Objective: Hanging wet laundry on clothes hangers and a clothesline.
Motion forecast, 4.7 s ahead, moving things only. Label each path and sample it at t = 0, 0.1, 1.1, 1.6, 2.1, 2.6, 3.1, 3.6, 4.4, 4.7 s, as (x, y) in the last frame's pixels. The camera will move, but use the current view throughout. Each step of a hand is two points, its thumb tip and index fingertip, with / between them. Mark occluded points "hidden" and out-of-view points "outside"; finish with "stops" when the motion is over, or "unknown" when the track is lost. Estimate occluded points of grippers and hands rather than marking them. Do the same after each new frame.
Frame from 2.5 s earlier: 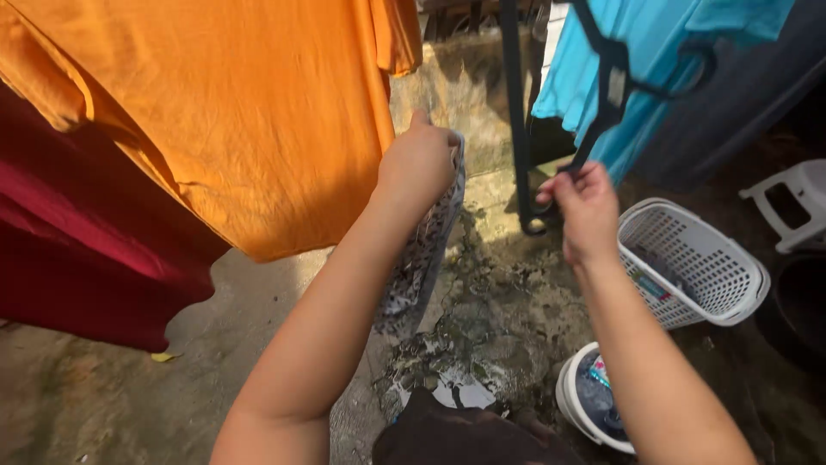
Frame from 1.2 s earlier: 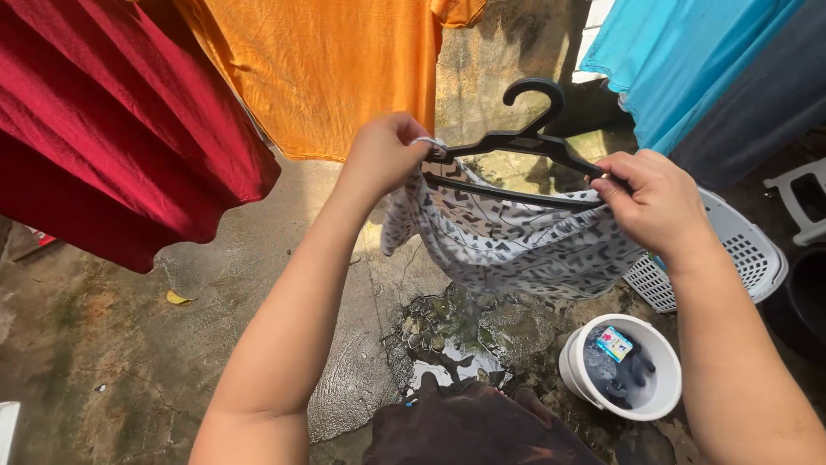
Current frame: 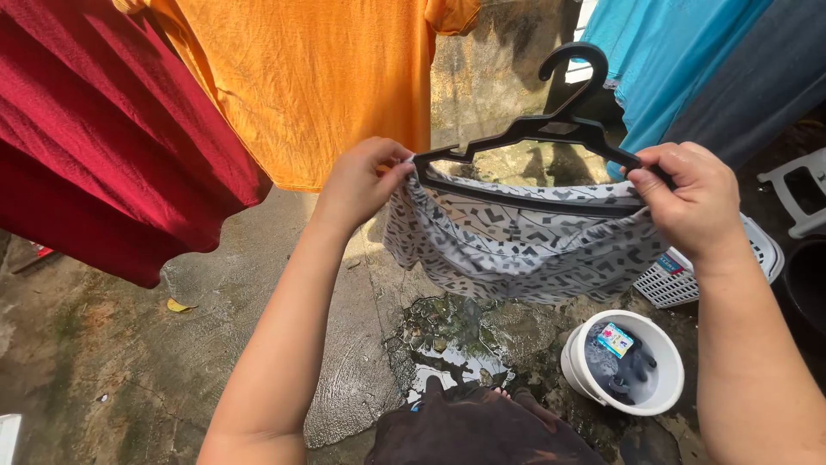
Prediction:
white patterned shorts: (519, 243) (529, 246) (490, 235) (502, 231) (554, 229) (725, 6) outside outside hidden hidden
black plastic hanger: (549, 132) (554, 134) (521, 120) (520, 139) (585, 99) outside outside outside hidden hidden
left hand: (408, 165)/(406, 157) (414, 172)/(410, 170) (420, 160)/(416, 145) (424, 160)/(421, 151) (481, 121)/(490, 100) (602, 47)/outside (567, 49)/outside (582, 80)/(577, 17) (691, 455)/(695, 425) outside/(747, 452)
right hand: (635, 172)/(637, 165) (642, 171)/(641, 165) (628, 182)/(626, 181) (625, 202)/(636, 189) (694, 182)/(698, 173) outside outside outside outside outside

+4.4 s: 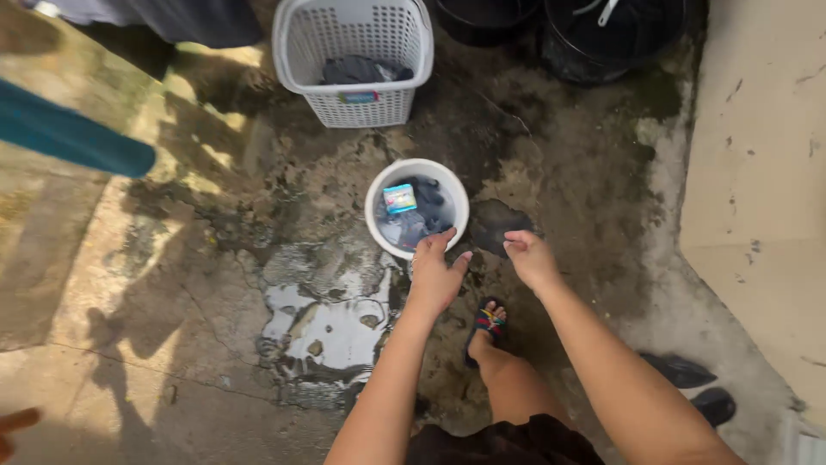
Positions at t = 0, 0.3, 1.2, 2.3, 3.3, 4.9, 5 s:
white water hose: outside outside outside outside (483, 27) stops
left hand: (467, 260)/(450, 234) (505, 211)/(489, 190) (538, 29)/(522, 9) outside (469, 47)/(447, 58) (380, 250)/(351, 248) (378, 240)/(353, 233)
right hand: (506, 243)/(505, 236) (531, 202)/(527, 196) outside outside (456, 65)/(447, 67) (408, 231)/(403, 228) (412, 221)/(407, 219)

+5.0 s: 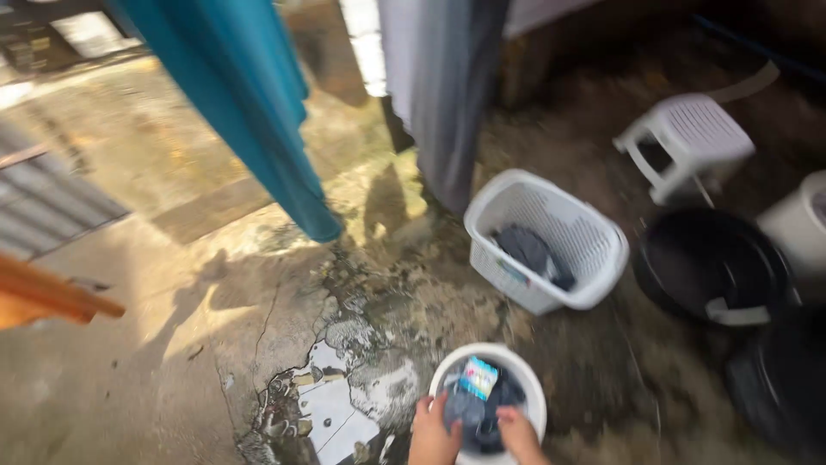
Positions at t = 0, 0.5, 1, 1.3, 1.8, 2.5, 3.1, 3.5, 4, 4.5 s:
blue patterned shorts with dark waistband: (467, 411) (467, 411) (477, 384) (474, 380) (543, 380) (538, 427) (570, 414) (562, 433) (545, 438) outside
left hand: (454, 420)/(440, 387) (449, 416)/(454, 411) (465, 392)/(467, 370) (462, 410)/(463, 376) (510, 414)/(495, 353) (531, 391)/(549, 392) (500, 369)/(563, 368) (539, 394)/(562, 355) (519, 394)/(547, 379) (538, 407)/(560, 408)
right hand: (496, 417)/(495, 409) (503, 445)/(504, 432) (478, 399)/(484, 402) (489, 386)/(496, 384) (614, 402)/(602, 394) (563, 437)/(537, 408) (618, 434)/(601, 397) (637, 450)/(574, 408) (612, 457)/(560, 428) (600, 452)/(574, 429)

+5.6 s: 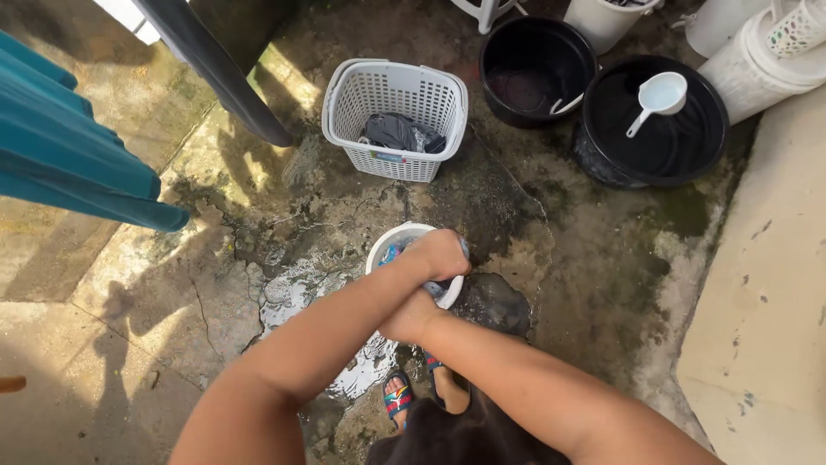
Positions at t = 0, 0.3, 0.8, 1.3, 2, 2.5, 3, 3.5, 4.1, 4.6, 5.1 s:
blue patterned shorts with dark waistband: (441, 278) (443, 259) (355, 228) (162, 380) outside outside outside (174, 435) (256, 396) (271, 409) outside
left hand: (460, 269)/(453, 266) (457, 254)/(457, 250) (298, 229)/(302, 229) (80, 420)/(70, 375) outside outside outside outside outside/(259, 441) outside/(155, 441) outside
right hand: (374, 314)/(366, 302) (376, 299)/(380, 289) (405, 212)/(407, 198) (201, 383)/(167, 335) outside/(93, 430) (195, 376)/(206, 375) (133, 382)/(114, 361) (176, 407)/(138, 365) (311, 359)/(281, 309) (361, 319)/(332, 279) (207, 423)/(174, 376)

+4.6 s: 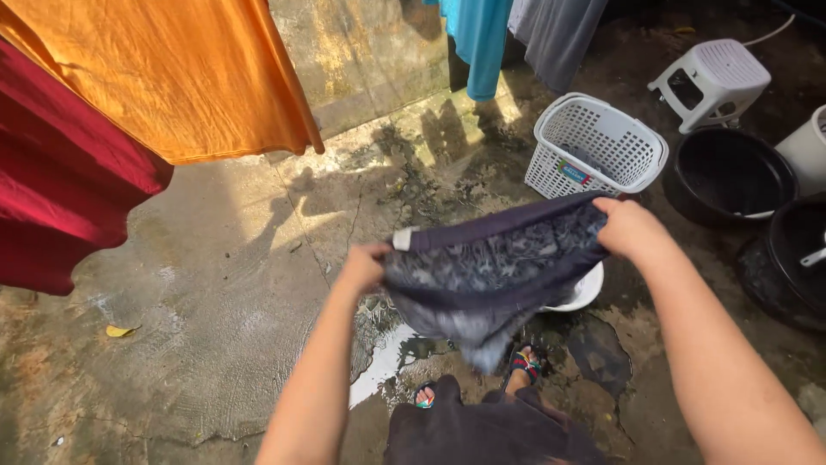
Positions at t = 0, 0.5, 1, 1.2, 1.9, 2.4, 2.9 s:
blue patterned shorts with dark waistband: (490, 271) (443, 204) (376, 219) (353, 255) (460, 199) (450, 206) (427, 185)
left hand: (382, 273)/(392, 254) (274, 117)/(271, 108) (373, 99)/(376, 74) (322, 145)/(347, 101) (360, 227)/(374, 221) (304, 211)/(294, 184) (312, 128)/(321, 96)
right hand: (607, 238)/(592, 208) (581, 197)/(572, 169) (415, 282)/(413, 246) (416, 259)/(410, 254) (573, 42)/(537, 64) (580, 128)/(576, 122) (495, 94)/(480, 88)

